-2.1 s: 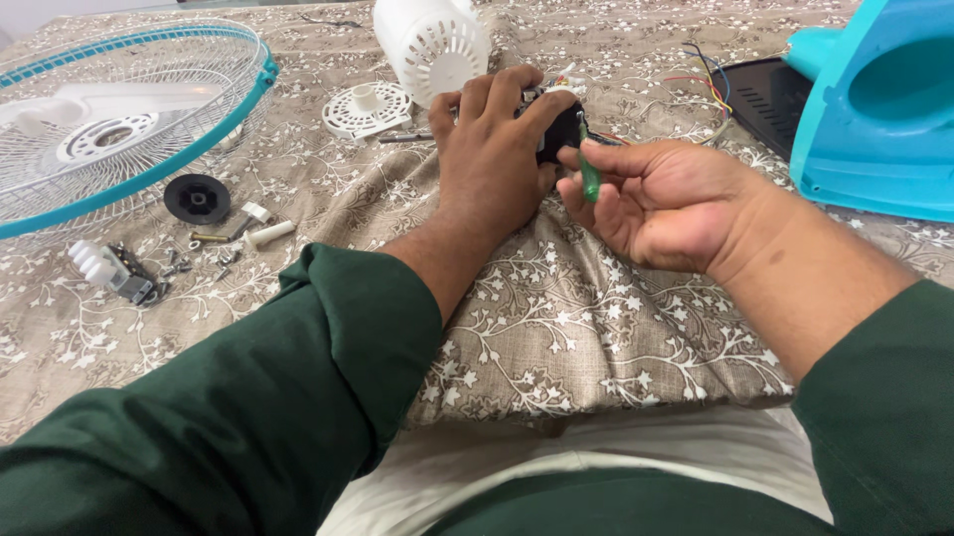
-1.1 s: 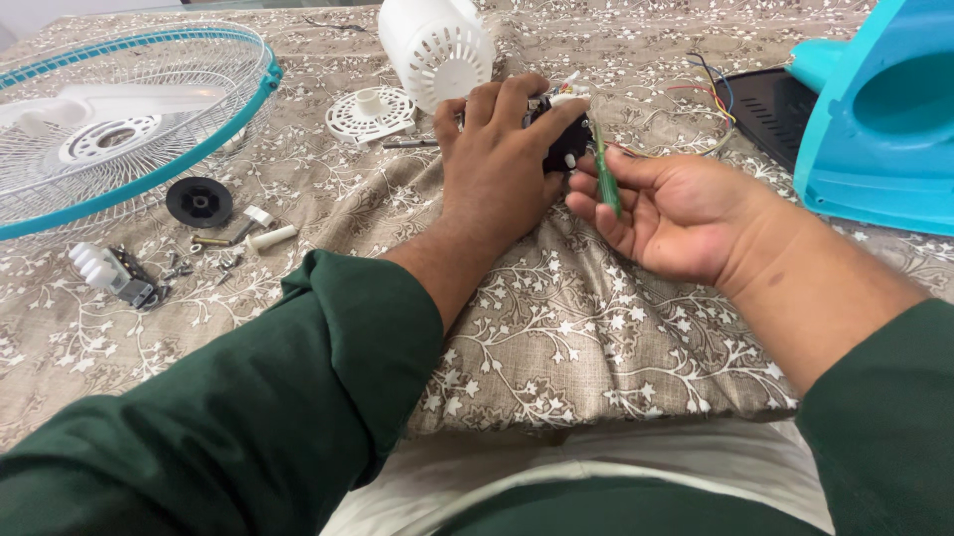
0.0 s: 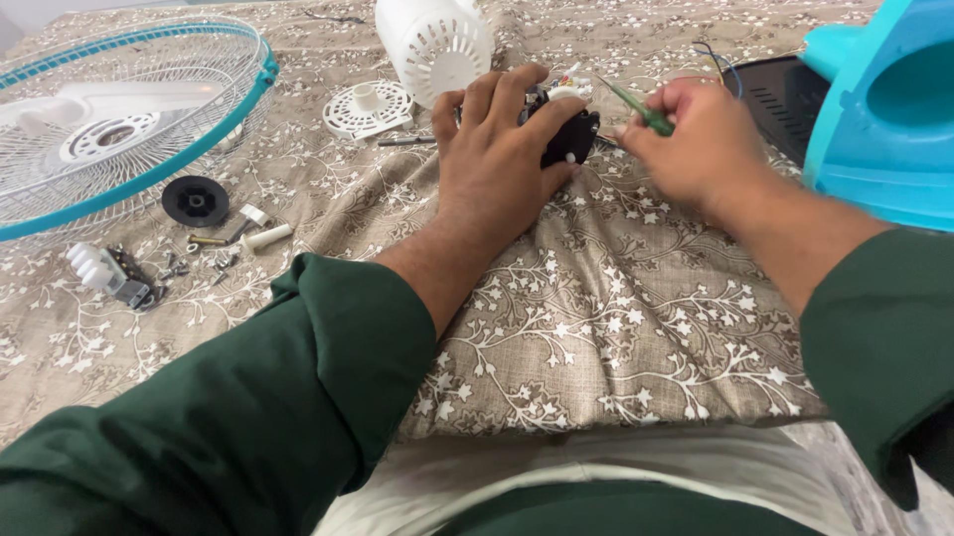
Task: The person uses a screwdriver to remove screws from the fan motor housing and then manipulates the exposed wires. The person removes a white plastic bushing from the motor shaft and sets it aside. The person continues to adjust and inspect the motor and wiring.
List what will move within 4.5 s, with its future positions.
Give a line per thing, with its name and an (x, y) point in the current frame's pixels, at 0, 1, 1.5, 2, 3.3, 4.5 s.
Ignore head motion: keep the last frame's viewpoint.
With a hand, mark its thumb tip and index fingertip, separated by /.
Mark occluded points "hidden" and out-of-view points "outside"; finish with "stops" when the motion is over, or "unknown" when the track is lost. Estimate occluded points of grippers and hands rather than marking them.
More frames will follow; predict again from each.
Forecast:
green-handled screwdriver: (638, 109) (632, 121) (629, 127) (622, 149) hidden hidden
metal fan motor: (540, 125) (542, 127) (509, 149) stops
small black gearbox cover: (569, 140) (571, 151) (480, 195) (456, 270) (464, 265) (464, 265)
left hand: (572, 180)/(577, 108) (559, 187)/(565, 117) (482, 233)/(464, 155) (465, 298)/(453, 245) (449, 167)/(437, 176) (511, 203)/(486, 207)
right hand: (619, 134)/(640, 137) (613, 144)/(633, 146) (613, 154)/(634, 152) (607, 173)/(631, 160) (609, 154)/(636, 160) (563, 162)/(582, 184)

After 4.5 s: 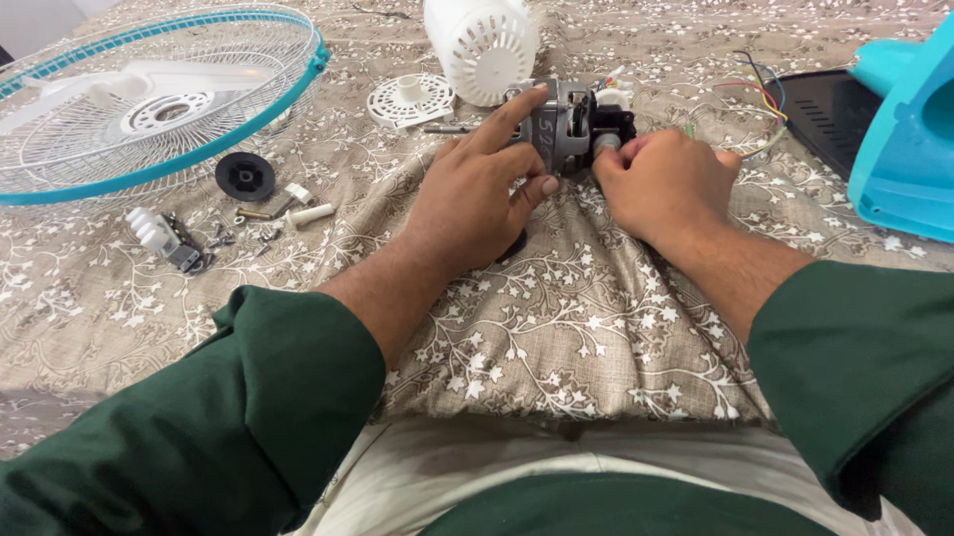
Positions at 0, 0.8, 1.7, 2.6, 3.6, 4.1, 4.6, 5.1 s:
left hand: (552, 188)/(527, 191) (563, 208)/(541, 201) (568, 211)/(544, 204) (569, 210)/(543, 205) (595, 89)/(586, 93) (595, 80)/(589, 82) (589, 79)/(584, 82) (567, 73)/(560, 86)
right hand: (603, 153)/(620, 177) (604, 153)/(624, 172) (605, 162)/(637, 174) (612, 166)/(629, 167) (616, 139)/(595, 168) (615, 132)/(611, 139) (615, 145)/(635, 172) (610, 187)/(634, 200)

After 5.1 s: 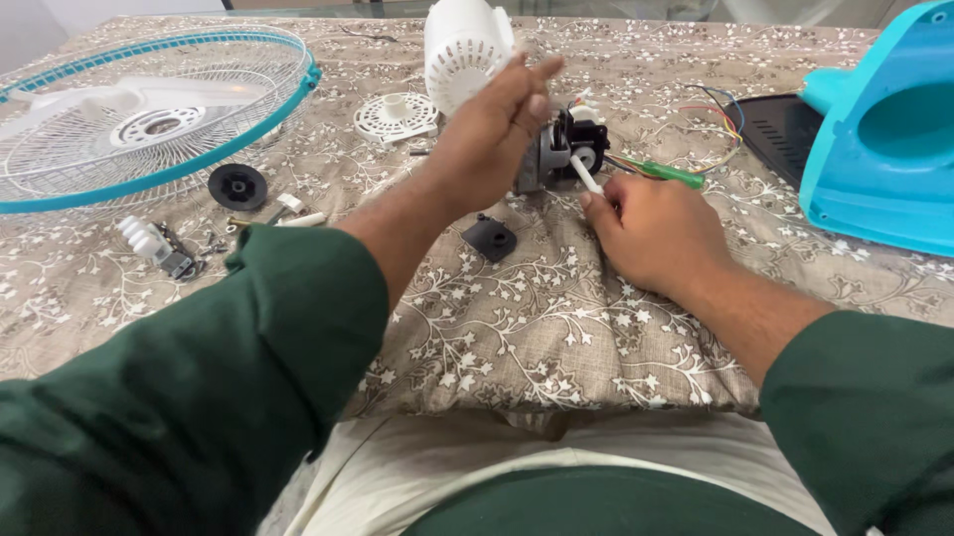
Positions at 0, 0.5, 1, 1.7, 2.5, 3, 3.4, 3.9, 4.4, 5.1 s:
white plastic gear shaft: (587, 177) (570, 199) (565, 201) (565, 206) (580, 216) (586, 219) (620, 200) (589, 227) (553, 249) (280, 98)
round white plastic gear bushing: (584, 158) (584, 158) (584, 158) (584, 158) (606, 184) (605, 207) (641, 188) (634, 196) (562, 230) hidden
left hand: (547, 96)/(541, 108) (527, 185)/(524, 176) (537, 186)/(541, 185) (541, 187)/(542, 187) (548, 196)/(551, 193) (562, 199)/(562, 182) (560, 200)/(581, 203) (553, 197)/(600, 214) (547, 203)/(564, 214) (315, 108)/(320, 112)
right hand: (588, 201)/(610, 213) (573, 223)/(589, 217) (580, 206)/(591, 190) (593, 201)/(602, 177) (604, 185)/(615, 176) (602, 221)/(605, 206) (638, 202)/(641, 187) (636, 206)/(632, 195) (597, 231)/(592, 214) (470, 281)/(467, 226)

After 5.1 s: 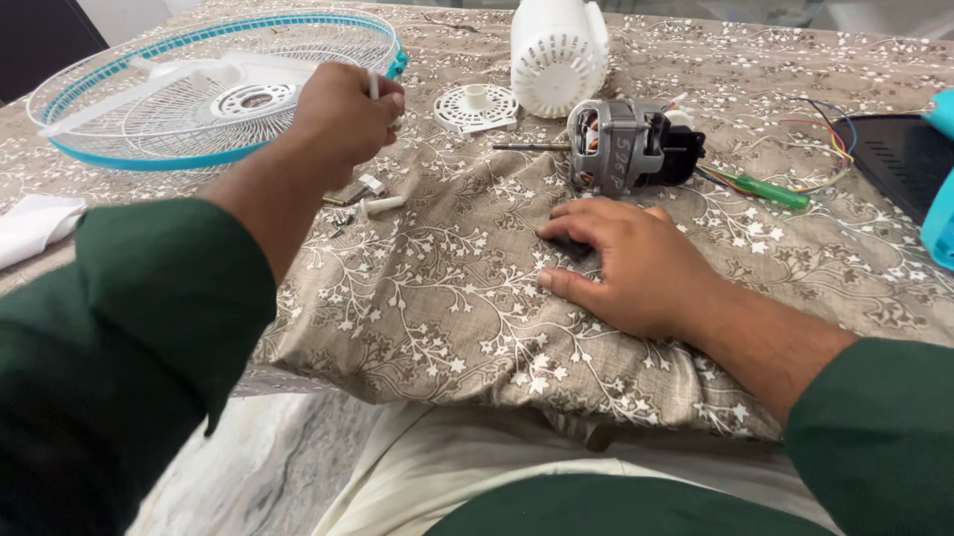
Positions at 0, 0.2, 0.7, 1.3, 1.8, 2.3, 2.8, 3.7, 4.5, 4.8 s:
small black gearbox cover: (569, 244) (569, 244) (569, 244) (549, 243) (549, 239) (541, 228) (487, 197) (468, 150) hidden hidden
white plastic gear shaft: (374, 85) (411, 105) (412, 130) (413, 164) stops
turquoise plastic fan base: (942, 194) (942, 194) (942, 194) (942, 194) (942, 194) outside outside outside stops
left hand: (403, 97)/(406, 101) (418, 127)/(413, 122) (435, 164)/(417, 133) (534, 179)/(526, 146) (571, 259)/(557, 220) (556, 247)/(543, 225) (498, 214)/(484, 195) (457, 139)/(461, 134) (471, 125)/(469, 120) (524, 147)/(526, 137)
right hand: (542, 283)/(543, 227) (546, 281)/(550, 236) (545, 283)/(551, 239) (542, 287)/(531, 227) (610, 229)/(618, 227) (774, 218)/(820, 178) (836, 195)/(882, 194) (733, 205)/(757, 190) stops

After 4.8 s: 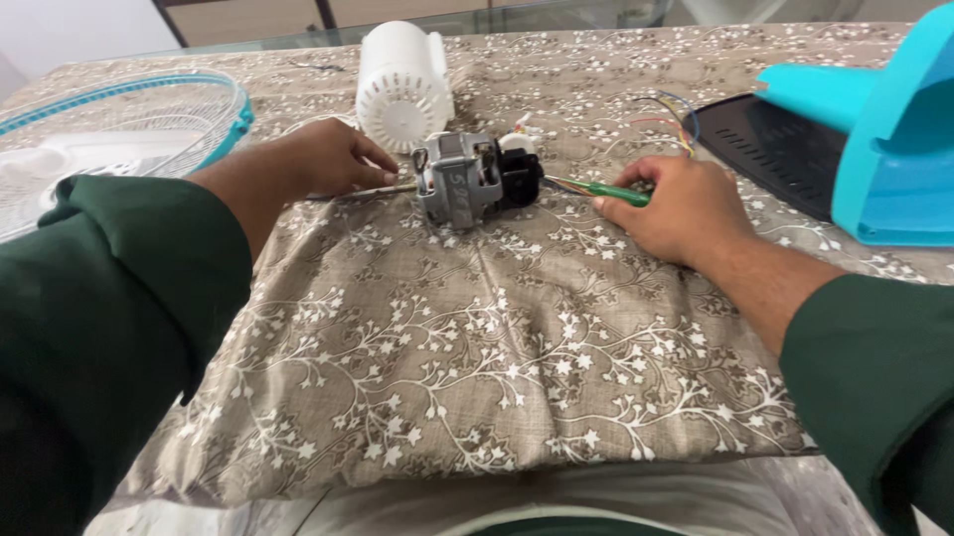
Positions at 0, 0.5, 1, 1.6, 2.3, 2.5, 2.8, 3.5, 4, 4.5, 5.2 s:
green-handled screwdriver: (608, 191) (608, 191) (608, 191) (608, 191) (611, 198) (608, 192) (610, 201) (627, 223) stops
bundle of coloured motor wires: (681, 131) (681, 131) (681, 131) (681, 131) (670, 149) (653, 161) (668, 164) (669, 234) (688, 201) (592, 279) (534, 280)
left hand: (392, 185)/(395, 173) (380, 180)/(372, 181) (248, 238)/(241, 230) (164, 303)/(164, 281) (356, 223)/(366, 230) (418, 194)/(435, 213) (425, 218)/(437, 230) (250, 493)/(296, 509) outside/(344, 472) (498, 339)/(487, 274) (478, 251)/(478, 268)
right hand: (599, 208)/(625, 192) (599, 211)/(627, 194) (602, 216)/(629, 194) (604, 219)/(630, 197) (603, 216)/(632, 195) (597, 214)/(627, 194) (598, 214)/(630, 194) (666, 272)/(702, 205) (756, 224)/(753, 212) (601, 200)/(562, 220) (591, 267)/(578, 198)

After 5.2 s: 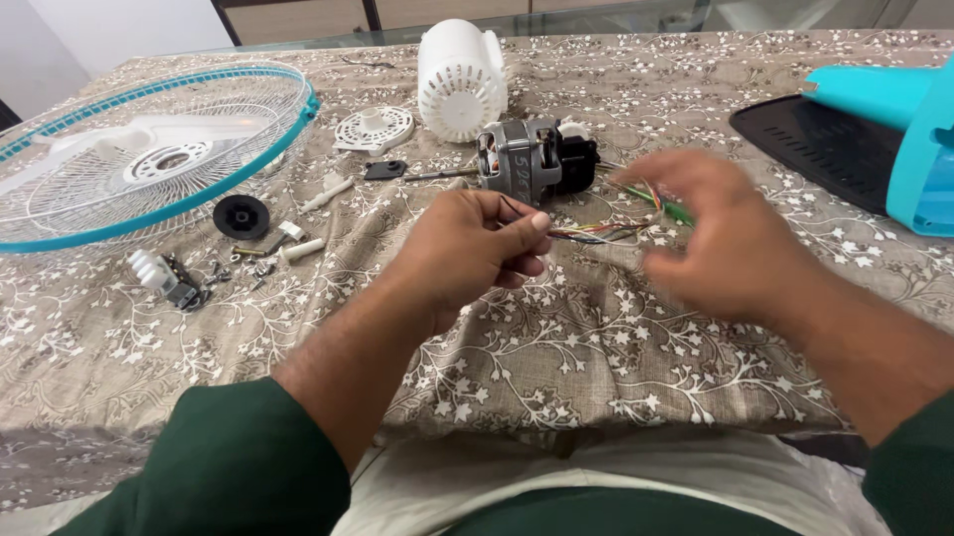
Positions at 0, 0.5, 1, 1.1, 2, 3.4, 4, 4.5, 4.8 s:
green-handled screwdriver: (668, 205) (668, 205) (668, 205) (668, 205) (668, 205) (639, 187) (648, 218) (738, 166) (716, 144)
metal fan motor: (529, 162) (529, 162) (529, 162) (512, 150) (568, 93) (625, 100) stops
bundle of coloured motor wires: (604, 232) (581, 256) (582, 248) (582, 248) (582, 248) (582, 248) (582, 248) (636, 248) (637, 245)
left hand: (540, 216)/(538, 233) (491, 232)/(492, 233) (426, 152)/(408, 168) (427, 155)/(411, 174) (430, 152)/(406, 139) (443, 162)/(433, 169) (457, 178)/(448, 170) (651, 348)/(615, 244) (625, 336)/(614, 250)
right hand: (643, 235)/(635, 170) (610, 248)/(609, 204) (573, 208)/(583, 121) (557, 209)/(557, 111) (562, 145)/(588, 75) (648, 190)/(656, 179) (660, 184)/(627, 172) (715, 147)/(672, 177) (681, 144)/(671, 127)

